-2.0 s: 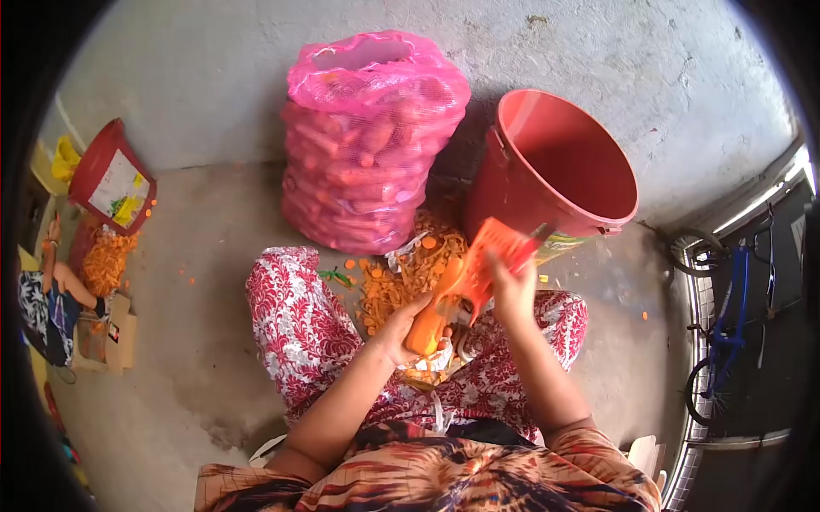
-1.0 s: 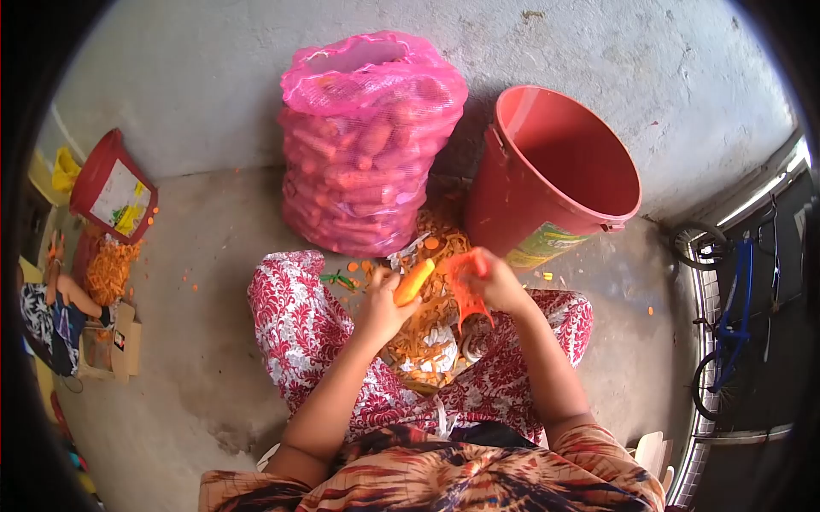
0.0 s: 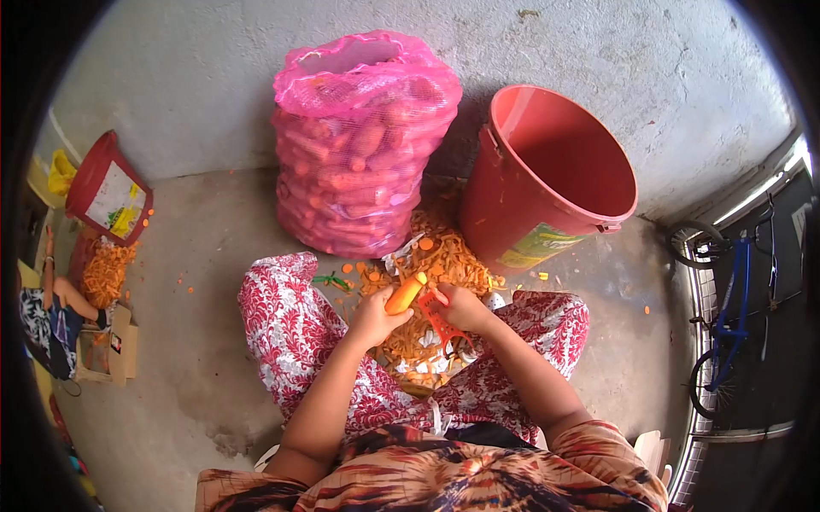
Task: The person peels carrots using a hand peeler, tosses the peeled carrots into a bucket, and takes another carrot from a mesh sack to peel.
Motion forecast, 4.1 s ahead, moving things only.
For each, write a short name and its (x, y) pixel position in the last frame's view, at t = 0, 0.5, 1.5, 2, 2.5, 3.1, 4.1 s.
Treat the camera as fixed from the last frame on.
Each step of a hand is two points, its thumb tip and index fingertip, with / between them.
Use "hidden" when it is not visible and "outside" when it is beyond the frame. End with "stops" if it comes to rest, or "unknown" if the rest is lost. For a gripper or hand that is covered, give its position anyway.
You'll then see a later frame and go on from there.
orange plastic peeler-grater: (442, 323) (449, 319) (463, 264) (506, 245) (460, 271) (433, 309) (473, 262)
small red-handled knife: (433, 291) (441, 287) (494, 252) (540, 240) (490, 251) (444, 277) (505, 247)
carrot: (405, 294) (410, 297) (418, 311) (416, 309) (400, 317) (398, 314) (413, 334)
left hand: (410, 310)/(399, 301) (410, 307)/(400, 292) (420, 322)/(412, 300) (418, 320)/(409, 303) (395, 291)/(412, 296) (386, 284)/(409, 285) (415, 306)/(431, 322)
right hand: (435, 308)/(439, 300) (444, 299)/(450, 297) (475, 251)/(485, 244) (521, 237)/(525, 240) (471, 255)/(474, 254) (428, 293)/(425, 293) (481, 245)/(485, 240)

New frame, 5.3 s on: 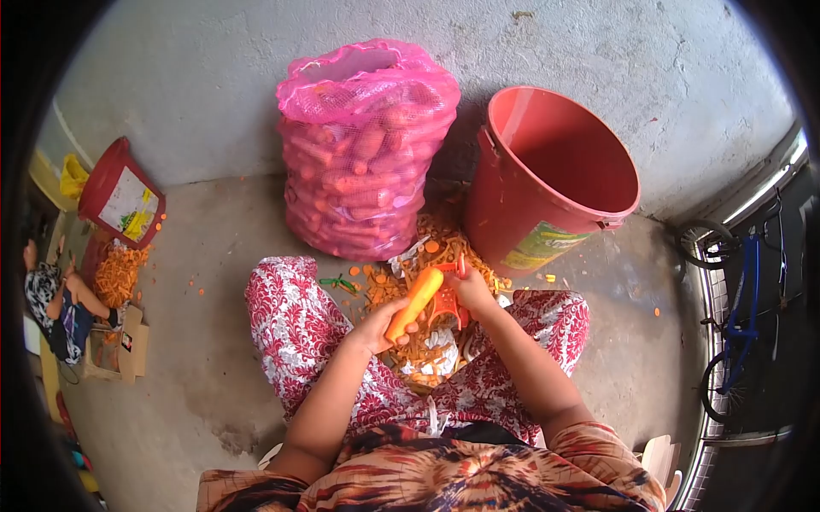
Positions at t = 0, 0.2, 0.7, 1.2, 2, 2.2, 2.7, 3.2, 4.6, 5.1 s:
orange plastic peeler-grater: (446, 298) (442, 306) hidden hidden (461, 280) (467, 272) (469, 261) (445, 324) (444, 333) (448, 331)
small red-handled knife: (461, 264) (434, 272) (412, 296) (412, 295) (471, 245) (480, 240) (506, 239) (429, 294) (428, 301) (431, 301)
carrot: (415, 302) (399, 294) (402, 291) (403, 293) (409, 299) (403, 300) (416, 315) (396, 291) (406, 302) (403, 293)
left hand: (406, 299)/(422, 300) (389, 288)/(405, 293) (390, 290)/(409, 294) (391, 290)/(408, 295) (402, 298)/(415, 303) (412, 307)/(416, 302) (433, 325)/(429, 316) (408, 302)/(392, 292) (410, 317)/(404, 298) (418, 304)/(413, 295)
right hand: (447, 276)/(442, 268) (441, 287)/(447, 278) (433, 306)/(437, 299) (434, 307)/(437, 298) (465, 260)/(474, 257) (473, 253)/(482, 248) (478, 243)/(476, 241) (443, 310)/(441, 304) (433, 318)/(433, 312) (438, 316)/(443, 316)

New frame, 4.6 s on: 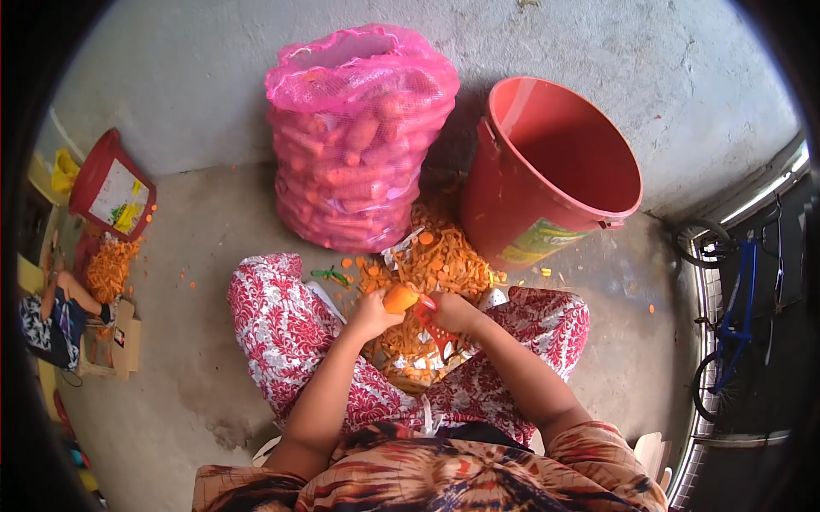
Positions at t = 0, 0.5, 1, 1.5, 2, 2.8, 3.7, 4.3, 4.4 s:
orange plastic peeler-grater: (438, 332) (442, 330) (447, 272) (465, 274) (463, 282) (432, 240) (427, 215) stops
small red-handled knife: (422, 298) (425, 298) (467, 245) (481, 240) (477, 242) (445, 214) (438, 191) stops
carrot: (398, 300) (396, 292) (392, 301) (408, 318) (554, 148) hidden hidden hidden hidden
left hand: (403, 315)/(396, 296) (412, 304)/(406, 293) (380, 273)/(406, 293) (406, 337)/(397, 316) (541, 151)/(551, 100) (345, 68)/(339, 68) (361, 85)/(367, 87) (363, 90)/(362, 89) (363, 87)/(361, 84)
right hand: (427, 316)/(427, 309) (432, 314)/(437, 314) (454, 257)/(459, 254) (474, 255)/(483, 254) (474, 260)/(483, 257) (437, 224)/(445, 222) (432, 202)/(437, 202) stops

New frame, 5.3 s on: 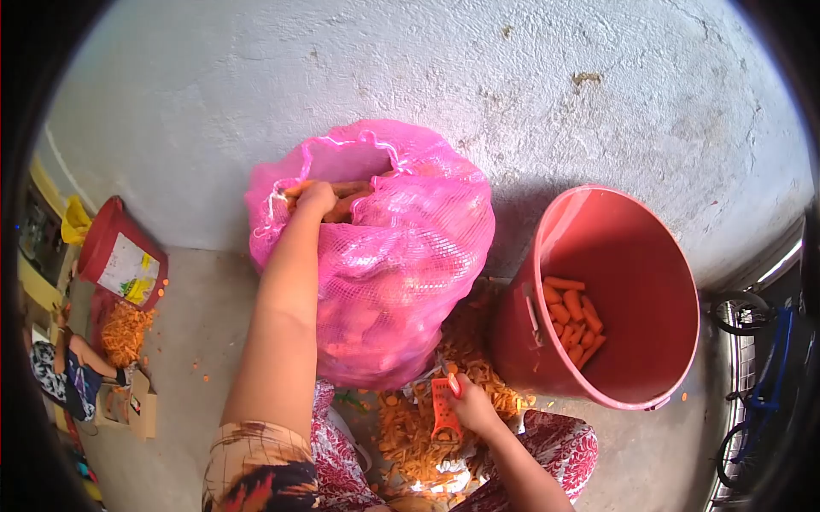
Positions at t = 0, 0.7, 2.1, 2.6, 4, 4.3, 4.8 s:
orange plastic peeler-grater: (443, 408) (444, 399) (453, 404) (456, 405) outside outside (521, 499)
small red-handled knife: (451, 376) (449, 368) (457, 377) (461, 378) outside outside (580, 495)
left hand: (338, 195)/(333, 188) (335, 200)/(331, 199) (342, 198)/(344, 193) (343, 191)/(332, 191) (405, 501)/outside outside outside
right hand: (446, 392)/(455, 388) (446, 384)/(453, 379) (455, 391)/(461, 384) (458, 392)/(463, 385) outside outside (554, 490)/(558, 496)

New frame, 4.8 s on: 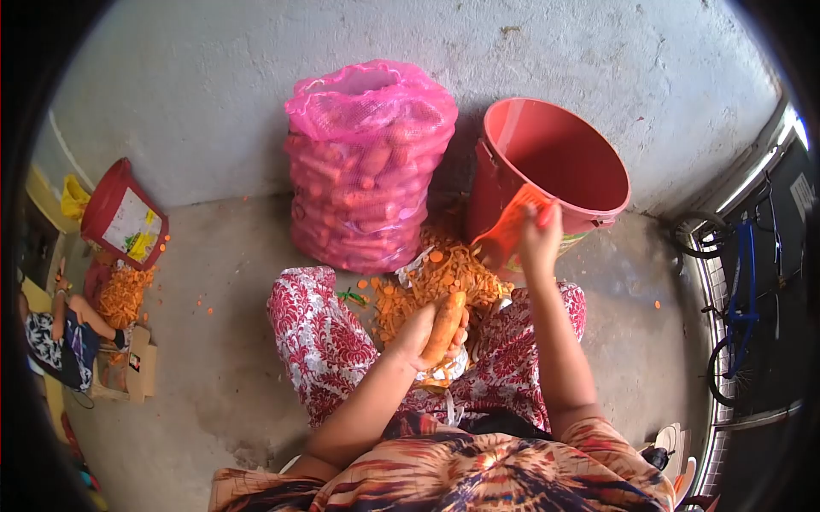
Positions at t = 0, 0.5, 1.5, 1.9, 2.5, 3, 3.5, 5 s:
orange plastic peeler-grater: (510, 225) (454, 279) (460, 273) (499, 237) (457, 282) (463, 277) (511, 234) (475, 267)
small red-handled knife: (550, 210) (496, 248) (498, 245) (546, 218) (495, 261) (505, 253) (552, 220) (511, 244)
carrot: (443, 328) (438, 318) (445, 318) (442, 312) (443, 320) (441, 309) (443, 320) (446, 319)
left hand: (442, 294)/(460, 316) (434, 279)/(454, 278) (437, 283)/(460, 290) (437, 284)/(459, 295) (438, 288)/(455, 289) (439, 283)/(460, 290) (441, 290)/(455, 307) (447, 287)/(468, 297)
right hand: (529, 208)/(534, 212) (464, 260)/(472, 249) (470, 255)/(478, 250) (511, 224)/(515, 221) (468, 265)/(478, 255) (472, 260)/(478, 252) (525, 221)/(529, 224) (484, 253)/(489, 249)

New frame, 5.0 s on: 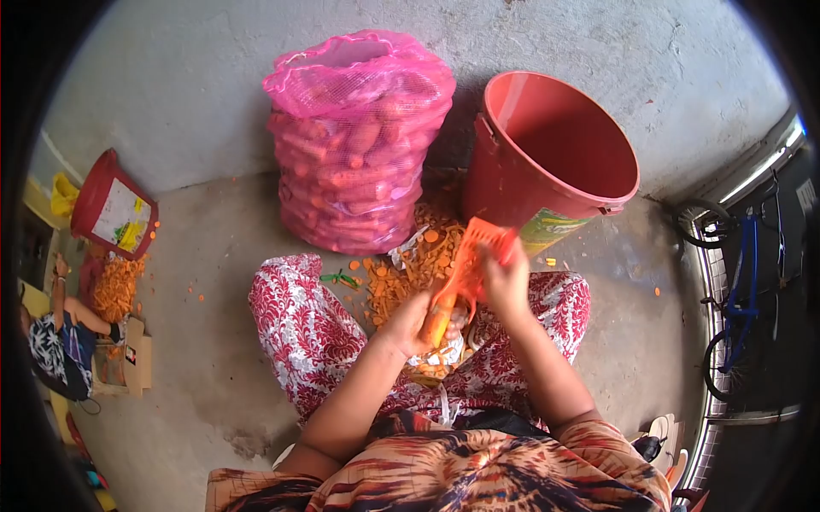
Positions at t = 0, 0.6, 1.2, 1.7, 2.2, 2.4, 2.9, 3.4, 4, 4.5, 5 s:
orange plastic peeler-grater: (471, 261) (450, 275) (472, 254) (449, 282) (492, 237) (500, 236) (449, 288) (499, 233) (472, 246) (459, 261) (486, 238)
small red-handled knife: (512, 237) (496, 248) (517, 236) (497, 259) (533, 220) (546, 217) (493, 258) (540, 216) (521, 225) (510, 238) (543, 217)
carrot: (438, 319) (429, 308) (437, 318) (433, 317) (442, 318) (440, 316) (435, 323) (437, 313) (437, 297) stops
left hand: (440, 282)/(463, 295) (422, 275)/(444, 276) (432, 288)/(451, 297) (428, 281)/(451, 282) (441, 290)/(460, 307) (434, 287)/(454, 300) (428, 287)/(449, 291) (432, 283)/(453, 300) (430, 261)/(455, 261) (433, 259)/(456, 261) (430, 269)/(452, 278)
right hand: (482, 246)/(488, 242) (462, 257)/(467, 248) (485, 240)/(495, 242) (460, 264)/(468, 257) (505, 227)/(508, 226) (513, 223)/(519, 220) (459, 269)/(467, 262) (511, 221)/(516, 223) (489, 225)/(493, 222) (472, 243)/(479, 234) (502, 220)/(506, 212)

